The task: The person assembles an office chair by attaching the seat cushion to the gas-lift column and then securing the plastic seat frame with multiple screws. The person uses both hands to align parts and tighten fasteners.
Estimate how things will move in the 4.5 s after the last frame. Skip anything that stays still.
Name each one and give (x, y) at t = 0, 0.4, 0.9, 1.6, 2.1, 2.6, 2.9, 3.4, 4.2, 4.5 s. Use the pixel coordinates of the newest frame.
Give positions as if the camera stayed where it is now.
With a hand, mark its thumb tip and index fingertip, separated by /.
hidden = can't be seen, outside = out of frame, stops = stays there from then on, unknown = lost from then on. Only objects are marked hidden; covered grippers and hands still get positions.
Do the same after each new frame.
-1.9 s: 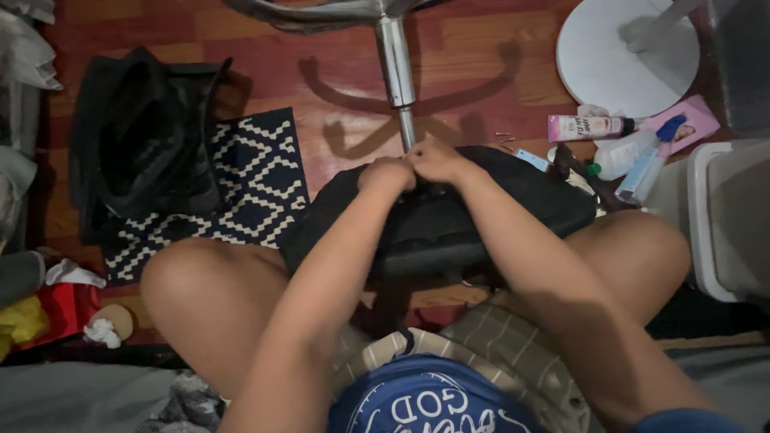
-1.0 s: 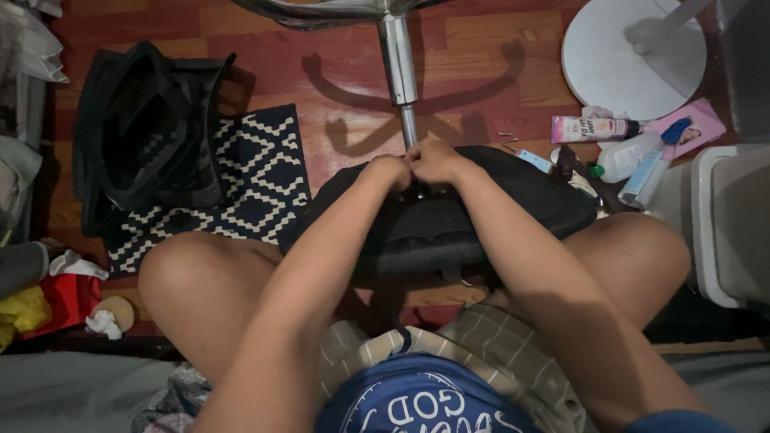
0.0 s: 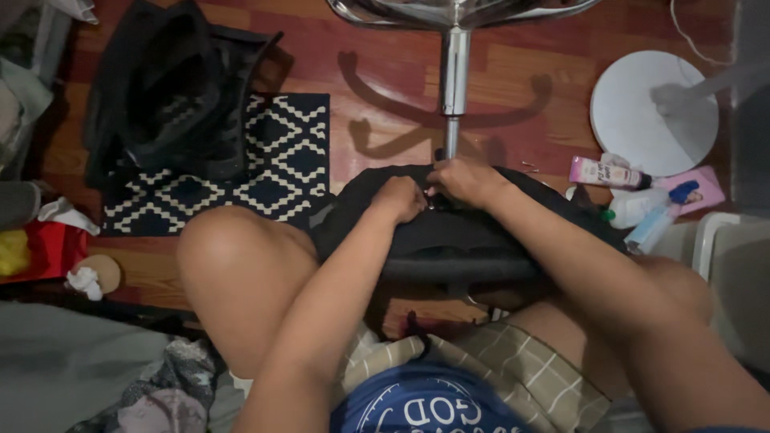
small metal hex key: (431, 192) (425, 191) (434, 193) (447, 196) (441, 184) (430, 194) stops
left hand: (417, 206)/(423, 205) (427, 205)/(423, 199) (406, 200)/(411, 196) (425, 205)/(435, 201) (398, 206)/(409, 195) (399, 205)/(412, 197) (400, 208)/(411, 200) (416, 210)/(421, 198) (420, 209)/(428, 201) (419, 211)/(427, 201)
right hand: (436, 187)/(430, 184) (423, 188)/(440, 190) (422, 178)/(435, 180) (451, 173)/(450, 190) (450, 172)/(442, 176) (434, 180)/(434, 184) stops

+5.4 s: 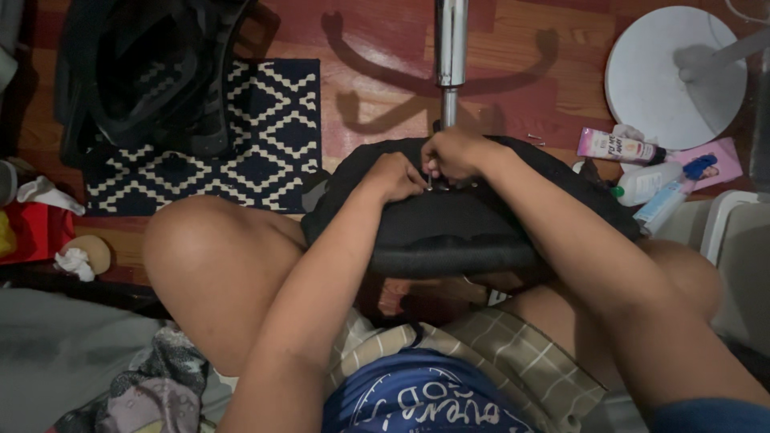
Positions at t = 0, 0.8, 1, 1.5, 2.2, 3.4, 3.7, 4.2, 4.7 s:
office chair seat with chrome column and wheeled base: (445, 197) (447, 197) (447, 197) (448, 198) (447, 196) (449, 190) (448, 185) (457, 178) (476, 193)
small metal hex key: (430, 178) (432, 174) (431, 175) (429, 176) (430, 172) (431, 163) (451, 152) (485, 133) (522, 111)
left hand: (417, 193)/(424, 183) (419, 190)/(424, 182) (418, 189)/(423, 181) (420, 188)/(424, 180) (419, 186)/(422, 181) (429, 185)/(428, 178) (428, 182)/(429, 178) (438, 190)/(436, 180) (449, 250)/(452, 205)
right hand: (437, 165)/(431, 172) (428, 159)/(446, 163) (428, 159)/(446, 164) (427, 159)/(442, 165) (428, 159)/(446, 161) (431, 153)/(443, 157) (439, 121)/(444, 126) (505, 115)/(502, 125) (541, 108)/(523, 106)

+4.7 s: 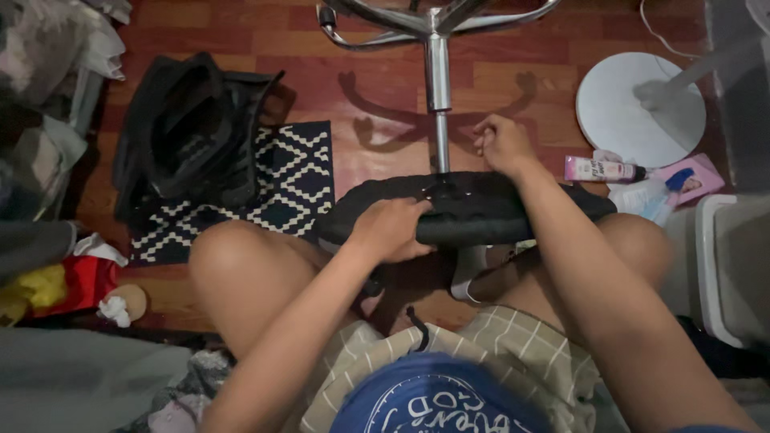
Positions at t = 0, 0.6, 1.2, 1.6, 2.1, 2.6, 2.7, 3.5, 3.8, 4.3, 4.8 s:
office chair seat with chrome column and wheeled base: (445, 198) (440, 196) (448, 173) (450, 162) (451, 151) (443, 158) (440, 161) (429, 189) (413, 189) (401, 187) (387, 177)
left hand: (431, 250)/(428, 212) (421, 216)/(416, 198) (427, 186)/(403, 170) (428, 175)/(413, 134) (428, 164)/(428, 130) (421, 170)/(421, 138) (416, 175)/(411, 147) (354, 168)/(369, 154) (335, 163)/(347, 149) (323, 176)/(335, 151) (302, 163)/(301, 124)
right hand: (491, 129)/(478, 131) (491, 144)/(484, 149) (505, 134)/(495, 136) (505, 121)/(495, 123) (522, 100)/(510, 100) (534, 103)/(518, 101) (548, 101)/(534, 102) (472, 187)/(491, 191) (478, 147)/(468, 154) (423, 73)/(428, 88) (419, 71)/(427, 80)

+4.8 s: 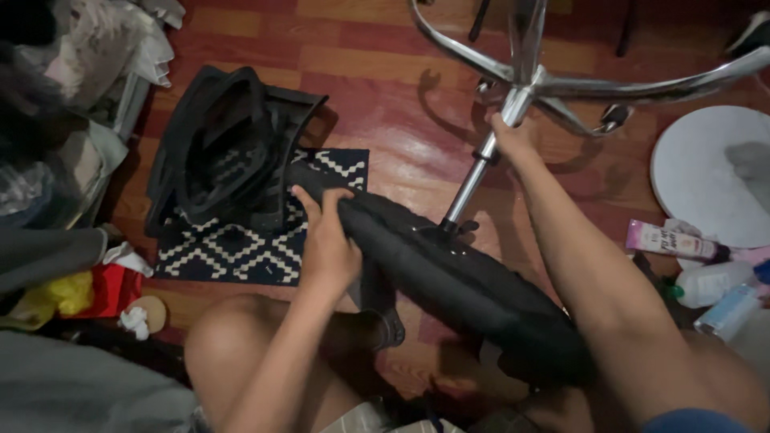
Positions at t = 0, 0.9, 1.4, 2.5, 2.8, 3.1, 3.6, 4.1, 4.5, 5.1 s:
office chair seat with chrome column and wheeled base: (439, 247) (407, 195) (430, 186) (429, 163) (431, 173) (427, 174) (429, 163) (432, 149) (434, 143) (421, 139)
left hand: (345, 240)/(349, 197) (335, 150)/(280, 122) (369, 179)/(318, 147) (370, 166)/(314, 129) (376, 183)/(337, 146) (362, 182)/(329, 153) (356, 174)/(323, 154) (380, 199)/(341, 192) (385, 206)/(340, 172) (393, 225)/(363, 183)
right hand: (492, 118)/(499, 127) (510, 101)/(519, 113) (521, 83)/(545, 89) (533, 87)/(558, 95) (534, 95)/(541, 109) (531, 95)/(544, 101) (503, 75)/(518, 85) (483, 65)/(501, 66) (467, 94)/(467, 83) (445, 110)/(469, 92)

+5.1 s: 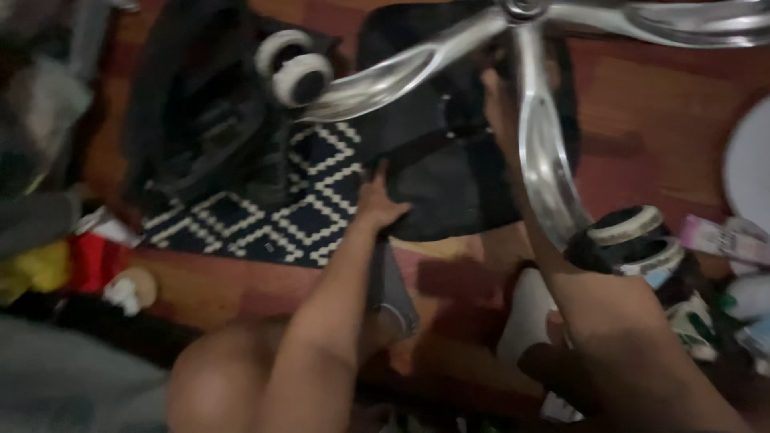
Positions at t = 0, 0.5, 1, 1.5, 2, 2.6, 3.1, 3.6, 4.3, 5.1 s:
office chair seat with chrome column and wheeled base: (464, 115) (456, 207) stops
black plastic loop armrest frame: (199, 102) (199, 102) (199, 102) (239, 102) (248, 100) (212, 134) (184, 117) (336, 224) (309, 153) (321, 180)
left hand: (412, 207)/(380, 157) (310, 229)/(304, 179) (219, 285)/(187, 252) (192, 270)/(166, 244) (195, 249)/(167, 223) (195, 241)/(169, 213) (29, 261)/outside (170, 336)/(142, 293) (168, 263)/(156, 215) (222, 283)/(196, 260)
right hand: (489, 75)/(522, 54) (376, 155)/(374, 144) (258, 207)/(257, 192) (218, 209)/(196, 189) (214, 165)/(196, 141) (174, 148)/(169, 115) (29, 113)/(40, 97) (256, 271)/(283, 253) (425, 408)/(436, 357) (402, 421)/(418, 376)

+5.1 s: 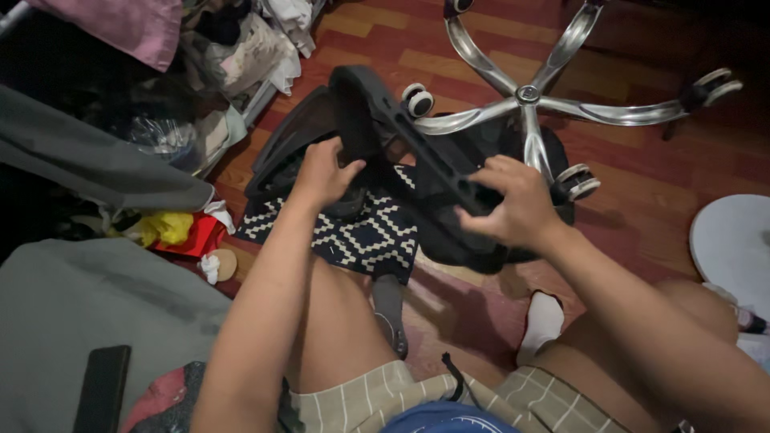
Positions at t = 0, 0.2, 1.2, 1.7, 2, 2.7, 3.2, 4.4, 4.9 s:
black plastic loop armrest frame: (403, 156) (394, 153) (436, 160) (425, 158) (439, 173) (431, 163) (431, 160) (391, 160) (397, 187)
left hand: (362, 162)/(353, 147) (358, 155)/(353, 141) (359, 152)/(357, 134) (352, 137)/(354, 115) (371, 147)/(379, 124) (368, 142)/(377, 116) (367, 143)/(378, 115) (333, 134)/(326, 120) (363, 145)/(378, 150)
right hand: (459, 210)/(473, 178) (448, 228)/(465, 197) (494, 167)/(499, 154) (500, 154)/(493, 159) (504, 140)/(495, 147) (502, 127)/(505, 127) (504, 121)/(522, 118) (427, 181)/(412, 179) (396, 223)/(408, 218)

